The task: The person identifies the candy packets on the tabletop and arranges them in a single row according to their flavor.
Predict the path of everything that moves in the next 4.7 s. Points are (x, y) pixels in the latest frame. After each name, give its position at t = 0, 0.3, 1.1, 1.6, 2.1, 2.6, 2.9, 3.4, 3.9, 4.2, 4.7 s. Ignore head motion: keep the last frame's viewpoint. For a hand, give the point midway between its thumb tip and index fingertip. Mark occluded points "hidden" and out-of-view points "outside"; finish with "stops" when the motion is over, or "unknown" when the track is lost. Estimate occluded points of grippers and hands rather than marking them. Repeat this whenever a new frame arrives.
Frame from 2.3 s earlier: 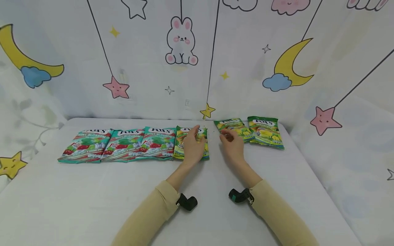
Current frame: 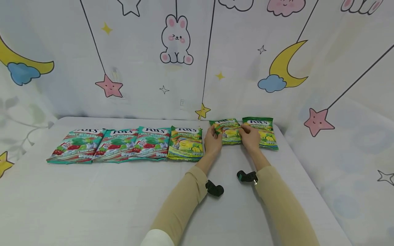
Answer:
green and yellow Fox's candy packet: (227, 131) (227, 131) (227, 134) (226, 137) (223, 140) (220, 143) stops
left hand: (218, 129) (219, 129) (219, 131) (219, 133) (216, 137) (215, 141) (212, 142) stops
right hand: (242, 127) (242, 127) (242, 128) (242, 131) (240, 135) (237, 139) (236, 141) stops

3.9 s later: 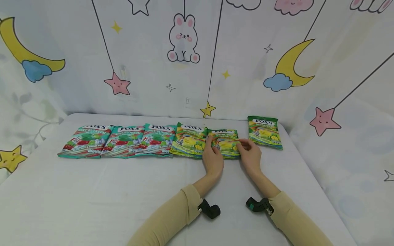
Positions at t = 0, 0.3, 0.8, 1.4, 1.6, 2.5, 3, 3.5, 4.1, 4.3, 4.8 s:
left hand: (214, 141) (214, 141) (214, 140) (215, 141) (216, 141) (238, 138) (252, 136) (255, 133) stops
right hand: (240, 142) (240, 143) (239, 143) (240, 143) (240, 143) (257, 143) (274, 141) (287, 135) (281, 132) stops

